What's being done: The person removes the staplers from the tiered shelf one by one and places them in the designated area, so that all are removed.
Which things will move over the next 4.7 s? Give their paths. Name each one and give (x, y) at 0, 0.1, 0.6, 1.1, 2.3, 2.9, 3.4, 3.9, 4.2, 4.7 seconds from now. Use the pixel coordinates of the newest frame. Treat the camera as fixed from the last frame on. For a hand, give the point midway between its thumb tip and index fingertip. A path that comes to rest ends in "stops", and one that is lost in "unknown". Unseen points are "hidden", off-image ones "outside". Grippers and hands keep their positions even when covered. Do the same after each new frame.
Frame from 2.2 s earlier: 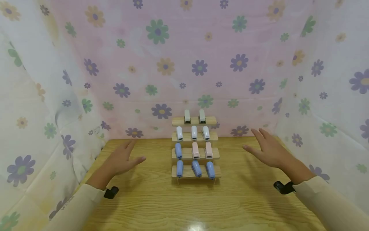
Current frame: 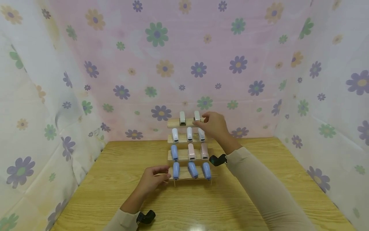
pale green mini stapler: (197, 117) (197, 117) (198, 117) (204, 116) (226, 136) (227, 146) (227, 151) (227, 152) stops
right hand: (201, 119) (200, 120) (201, 123) (209, 121) (231, 141) (231, 150) (231, 155) (232, 157) stops

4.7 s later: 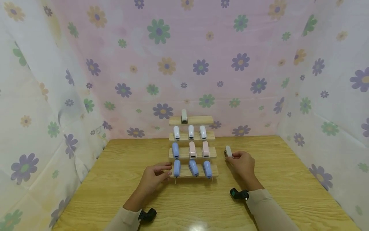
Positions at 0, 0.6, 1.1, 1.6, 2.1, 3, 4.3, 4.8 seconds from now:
right hand: (232, 158) (233, 156) (234, 150) (231, 140) (223, 129) (199, 116) (185, 122) (185, 121)

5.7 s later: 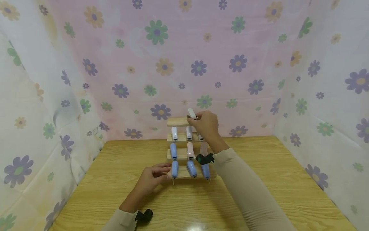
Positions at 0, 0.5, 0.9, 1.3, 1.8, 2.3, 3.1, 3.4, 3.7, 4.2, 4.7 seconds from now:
pale green mini stapler: (191, 114) (201, 115) (207, 118) (213, 120) (221, 125) (227, 132) (236, 143) (236, 145) (237, 148) (237, 151) (236, 153)
right hand: (194, 119) (203, 120) (210, 121) (216, 124) (225, 128) (232, 135) (241, 147) (240, 150) (241, 153) (240, 157) (241, 159)

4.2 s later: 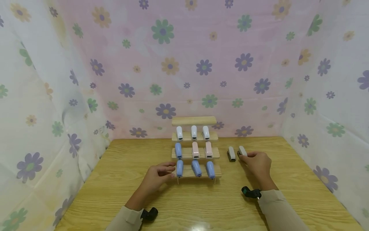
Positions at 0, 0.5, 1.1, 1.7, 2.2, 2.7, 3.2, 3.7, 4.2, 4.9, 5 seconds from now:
right hand: (246, 158) (246, 160) (246, 157) (242, 147) (234, 134) (222, 128) (211, 129) (208, 132) (208, 133) (211, 133) (212, 133)

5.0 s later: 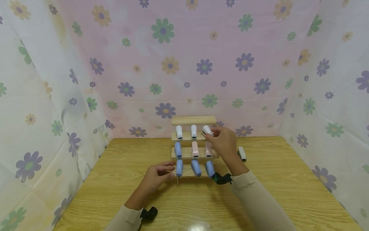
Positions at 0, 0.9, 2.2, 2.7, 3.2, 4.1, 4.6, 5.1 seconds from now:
white mini stapler: (207, 131) (223, 132) (250, 142) (253, 149) (252, 152) (251, 154) stops
right hand: (212, 132) (228, 134) (256, 145) (258, 151) (257, 154) (256, 158) (256, 155) (255, 150)

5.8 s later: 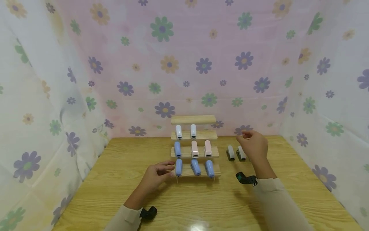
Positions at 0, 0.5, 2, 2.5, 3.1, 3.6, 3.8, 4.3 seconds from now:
white mini stapler: (193, 132) (193, 132) (193, 130) (193, 129) (194, 129) (197, 130) (202, 130) (215, 130)
right hand: (243, 134) (228, 126) (195, 130) (196, 131) (196, 134) (201, 134) (205, 134) (219, 134)

